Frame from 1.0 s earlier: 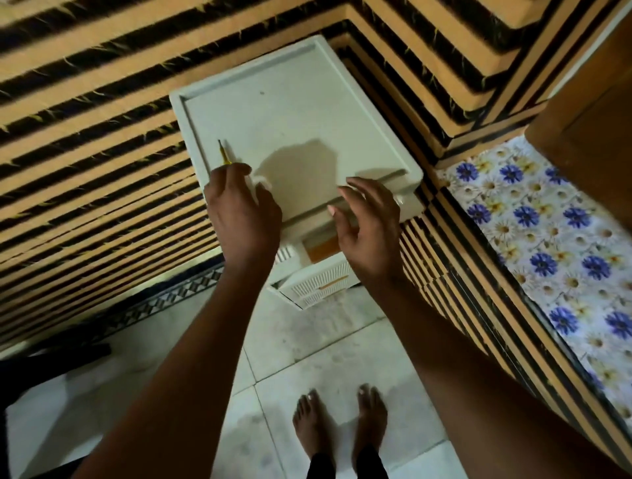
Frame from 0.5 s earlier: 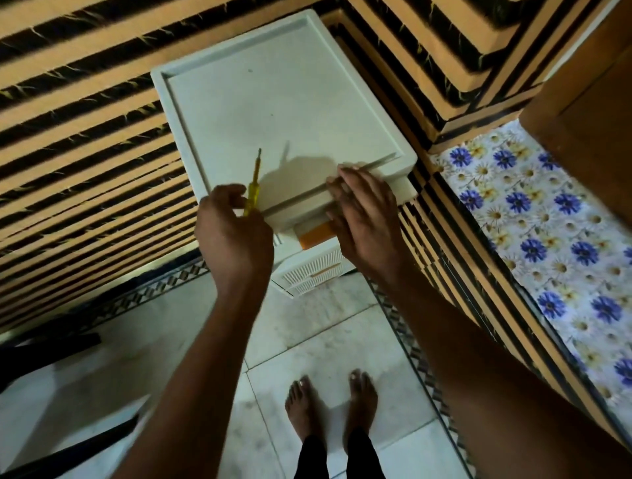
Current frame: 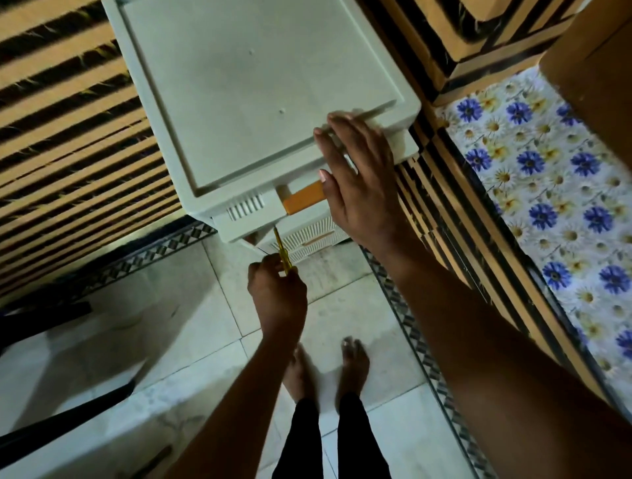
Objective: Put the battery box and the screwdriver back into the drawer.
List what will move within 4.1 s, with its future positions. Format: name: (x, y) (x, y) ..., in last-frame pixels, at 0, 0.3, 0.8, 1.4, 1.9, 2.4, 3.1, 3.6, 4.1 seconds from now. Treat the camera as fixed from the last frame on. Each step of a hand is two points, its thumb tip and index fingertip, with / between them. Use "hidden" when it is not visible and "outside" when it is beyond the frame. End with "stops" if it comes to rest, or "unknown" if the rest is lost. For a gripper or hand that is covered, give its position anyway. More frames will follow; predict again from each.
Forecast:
white ribbed drawer door with orange handle: (308, 190) (308, 190) (308, 190) (310, 189) (337, 214) (336, 217) (319, 197) stops
left hand: (284, 266)/(278, 254) (260, 246)/(264, 242) unknown
right hand: (329, 163)/(329, 127) (333, 166)/(332, 129) (331, 162)/(329, 127) (331, 186)/(330, 176) (359, 238)/(367, 245) (357, 293)/(357, 266) (311, 251)/(328, 216) (315, 217)/(337, 208) (325, 214)/(364, 190)

